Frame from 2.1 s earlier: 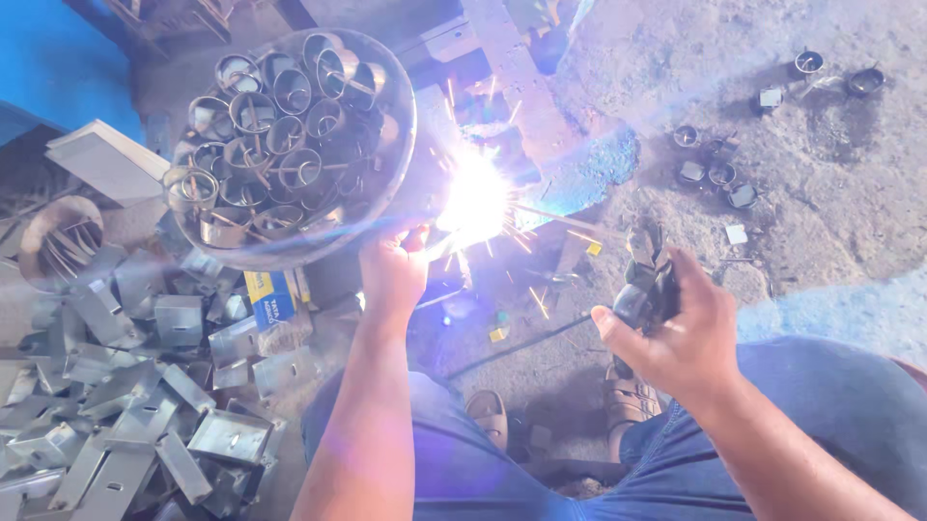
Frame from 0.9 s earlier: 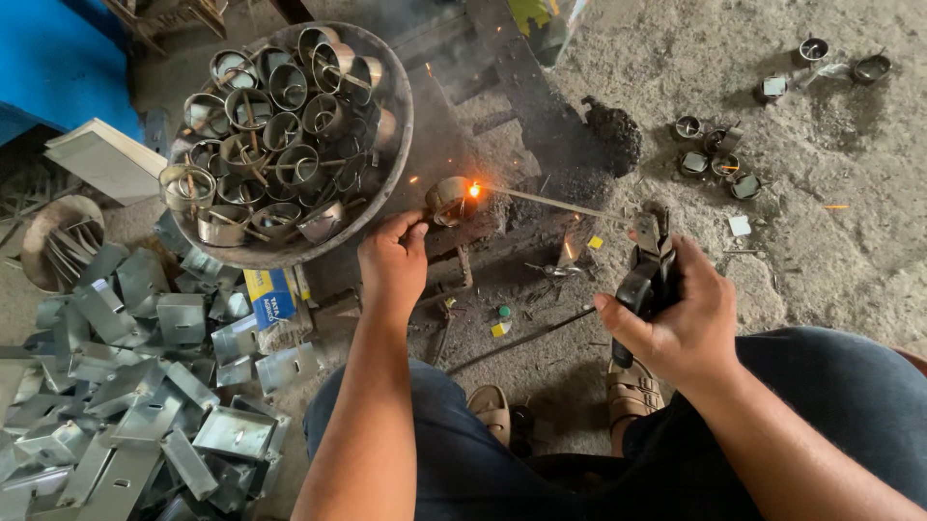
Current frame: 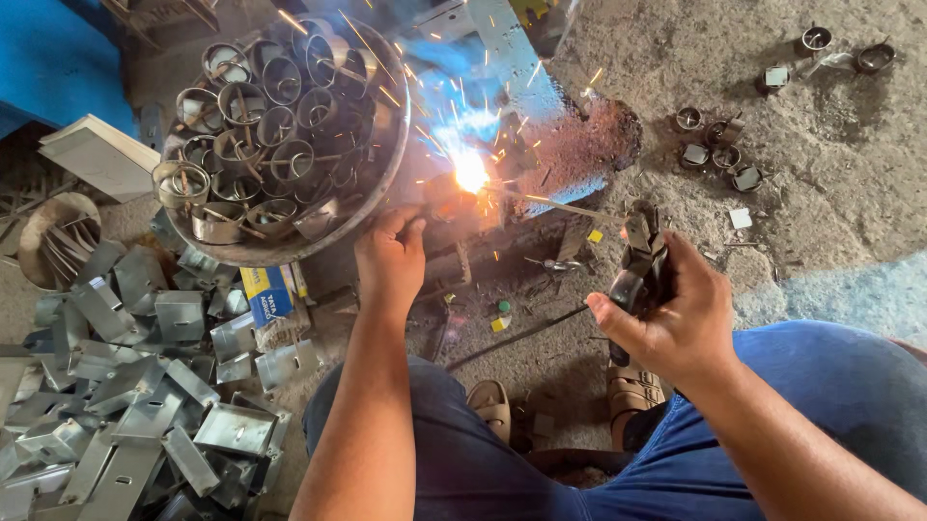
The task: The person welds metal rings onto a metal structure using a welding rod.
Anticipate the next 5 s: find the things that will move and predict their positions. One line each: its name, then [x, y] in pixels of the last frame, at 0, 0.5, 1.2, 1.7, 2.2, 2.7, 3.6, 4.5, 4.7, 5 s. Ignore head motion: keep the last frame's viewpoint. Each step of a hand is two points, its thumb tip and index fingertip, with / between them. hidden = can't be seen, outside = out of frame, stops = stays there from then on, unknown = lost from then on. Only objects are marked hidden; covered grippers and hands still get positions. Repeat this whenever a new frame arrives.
black electrode holder with welding rod: [640, 272] [640, 271] [713, 247] [753, 235] [744, 231] [744, 238] [712, 247] [632, 251] stops
metal ring with pin: [450, 197] [448, 198] [445, 194] [487, 205] hidden hidden [807, 108] stops
metal ring with pin: [239, 149] [239, 149] [239, 149] [239, 149] [243, 163] [246, 175] [435, 208] [445, 197] [443, 203] [444, 205]
left hand: [421, 222]/[417, 206] [420, 221]/[418, 205] [419, 218]/[418, 211] [479, 177]/[474, 164] [261, 172]/[251, 181] [262, 193]/[264, 198] [423, 244]/[426, 244] [412, 222]/[410, 202] stops
right hand: [594, 295]/[633, 268] [600, 296]/[634, 242] [744, 202]/[713, 205] [810, 208]/[762, 215] [775, 210]/[748, 218] [777, 212]/[748, 228] [733, 211]/[717, 217] [589, 303]/[646, 216] stops

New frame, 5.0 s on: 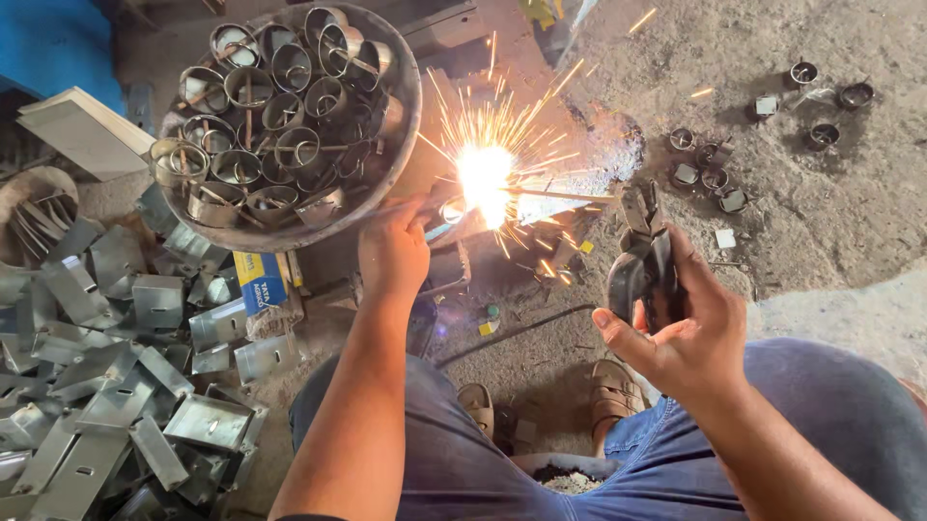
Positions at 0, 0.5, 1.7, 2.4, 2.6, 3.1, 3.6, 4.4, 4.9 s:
black electrode holder with welding rod: [645, 263] [648, 265] [647, 260] [727, 246] [720, 253] [750, 246] [764, 248] [751, 257] [717, 238]
metal ring with pin: [455, 203] hidden [458, 198] [459, 194] [460, 193] [478, 238] [697, 75] outside outside
metal ring with pin: [340, 51] [340, 51] [340, 51] [340, 51] [340, 51] [340, 51] [343, 70] [384, 88] [473, 204]
left hand: [420, 219]/[425, 200] [419, 217]/[426, 199] [423, 219]/[427, 195] [423, 216]/[416, 201] [423, 214]/[417, 205] [480, 189]/[474, 198] [368, 66]/[350, 94] [405, 149]/[409, 152] [435, 222]/[431, 215]
right hand: [601, 317]/[661, 231] [610, 311]/[657, 236] [606, 307]/[661, 230] [712, 250]/[714, 208] [761, 214]/[724, 226] [788, 213]/[757, 234] [800, 222]/[772, 241] [785, 221]/[757, 235] [697, 241]/[712, 224]

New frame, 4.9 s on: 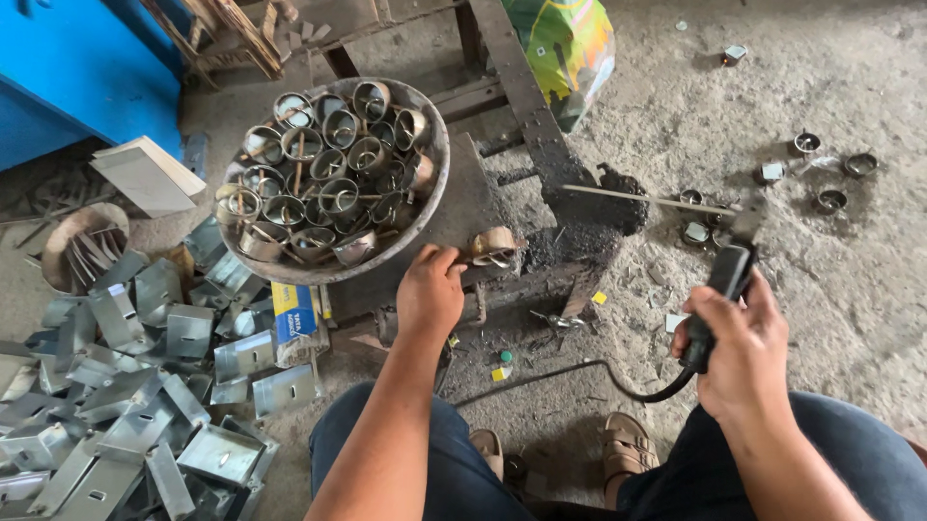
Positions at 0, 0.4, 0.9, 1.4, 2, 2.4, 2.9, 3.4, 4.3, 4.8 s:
black electrode holder with welding rod: [723, 289] [674, 297] [665, 305] [668, 306] [688, 299] [676, 301] [674, 301] [678, 298] [780, 310] [756, 313]
metal ring with pin: [494, 247] [495, 244] [496, 248] [497, 247] [499, 247] [499, 246] [500, 249] [544, 214] [656, 128] hidden
left hand: [458, 262]/[455, 255] [459, 260]/[459, 245] [459, 262]/[461, 245] [458, 264]/[462, 245] [461, 262]/[460, 244] [462, 264]/[464, 244] [462, 264]/[467, 245] [461, 264]/[458, 250] [568, 152]/[565, 139] [312, 200]/[308, 208]
right hand: [703, 292]/[718, 277] [631, 346]/[687, 272] [625, 357]/[679, 277] [624, 363]/[682, 277] [645, 341]/[683, 279] [634, 347]/[670, 288] [636, 347]/[671, 287] [644, 341]/[674, 280] [832, 285]/[787, 291] [790, 293]/[755, 300]

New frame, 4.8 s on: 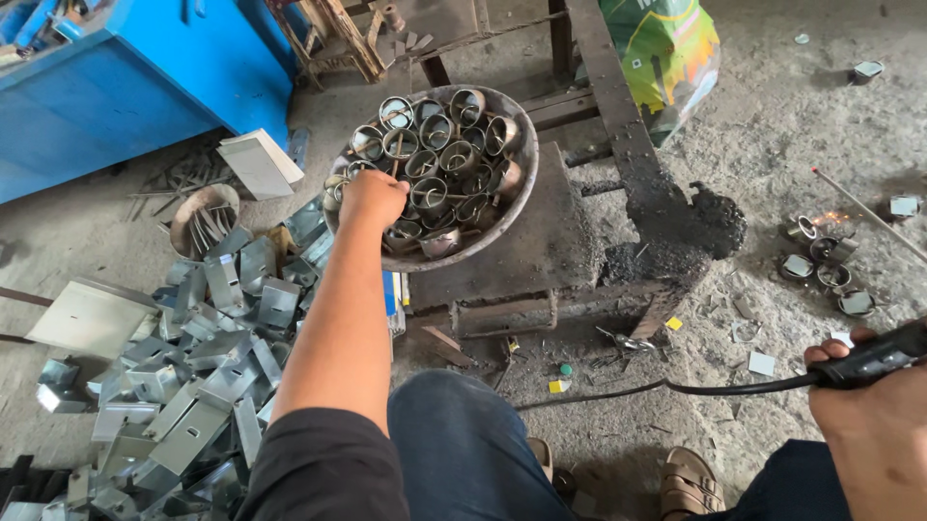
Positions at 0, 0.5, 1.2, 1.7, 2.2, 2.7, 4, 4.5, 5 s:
black electrode holder with welding rod: [873, 356] [888, 364] [823, 330] [759, 331] [732, 341] [722, 339] [726, 338] [765, 333] [889, 360]
metal ring with pin: hidden [393, 197] [569, 245] [568, 253] [567, 252] [569, 257] [570, 254] [574, 252] [577, 280]
left hand: [406, 183]/[401, 191] [406, 195]/[398, 190] [547, 258]/[537, 251] [534, 268]/[528, 263] [526, 269]/[525, 261] [525, 268]/[531, 259] [529, 269]/[530, 259] [532, 267]/[526, 259] [552, 262]/[548, 260]
right hand: [922, 339]/[873, 341] outside/[890, 347] [800, 329]/[816, 316] [706, 373]/[772, 314] [678, 382]/[748, 316] [674, 384]/[746, 313] [675, 382]/[741, 315] [701, 365]/[758, 325] [900, 337]/[883, 339]

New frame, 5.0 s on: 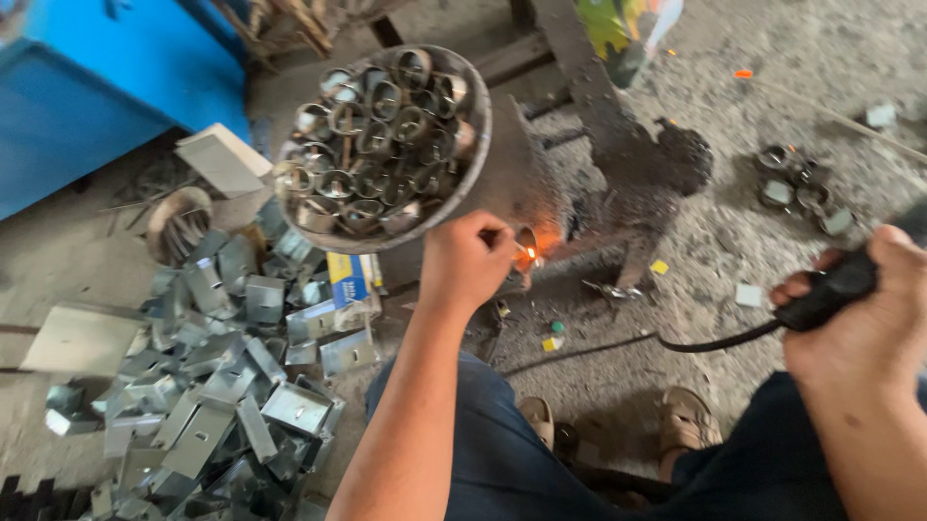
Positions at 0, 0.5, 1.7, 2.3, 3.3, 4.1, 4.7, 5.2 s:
black electrode holder with welding rod: [852, 278] [832, 289] [780, 262] [704, 275] [684, 284] [684, 277] [731, 273] [826, 268]
metal ring with pin: [533, 246] [768, 32] [871, 49] stops
metal ring with pin: hidden hidden [507, 212] [524, 224] [525, 218] [523, 217] [528, 216] [531, 231]
left hand: [508, 232]/[504, 230] [392, 185]/[400, 162] [484, 250]/[485, 255] [478, 233]/[488, 217] [497, 236]/[497, 231] [498, 235]/[497, 220] [498, 235]/[486, 225] [496, 233]/[494, 231]
right hand: [860, 253]/[845, 257] [874, 255]/[863, 256] [764, 254]/[778, 246] [649, 327]/[729, 239] [640, 339]/[704, 243] [640, 329]/[701, 241] [675, 303]/[740, 236] [867, 225]/[837, 236]

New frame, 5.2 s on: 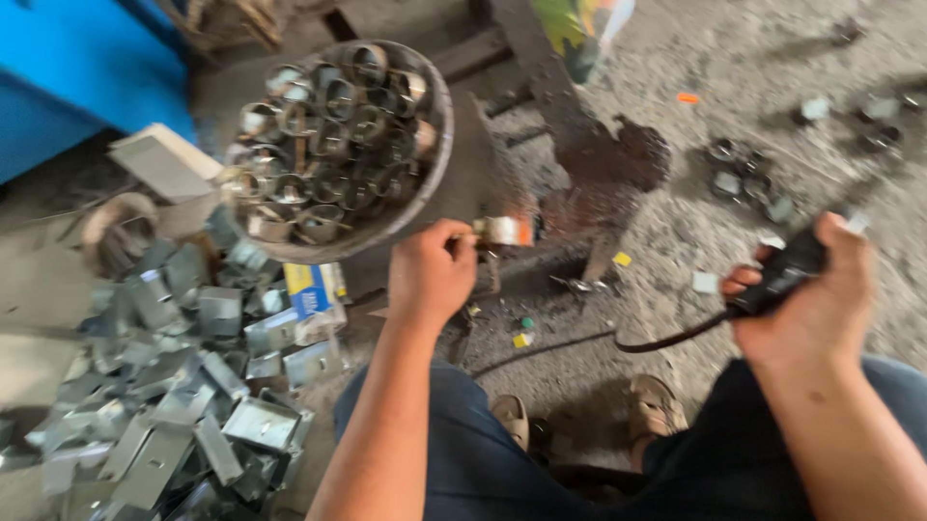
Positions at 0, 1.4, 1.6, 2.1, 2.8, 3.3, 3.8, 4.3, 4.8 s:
black electrode holder with welding rod: [792, 265] [820, 277] [821, 280] [764, 260] [672, 272] [668, 281] [657, 281] [659, 277] [679, 271]
metal ring with pin: [505, 232] [817, 120] stops
metal ring with pin: hidden [337, 145] [355, 141] [485, 223] [505, 231] stops
left hand: [470, 235]/[468, 232] [323, 168]/[322, 173] [350, 183]/[352, 194] [462, 243]/[455, 238] [472, 253]/[463, 250] [471, 250]/[468, 249] [479, 249]/[474, 245] [470, 259]/[477, 239] [475, 251]/[472, 245]
right hand: [830, 222]/[802, 233] [850, 262]/[819, 260] [874, 243]/[821, 258] [775, 232]/[773, 233] [625, 321]/[692, 233] [622, 333]/[686, 238] [616, 334]/[671, 234] [620, 334]/[680, 238] [632, 317]/[687, 247]

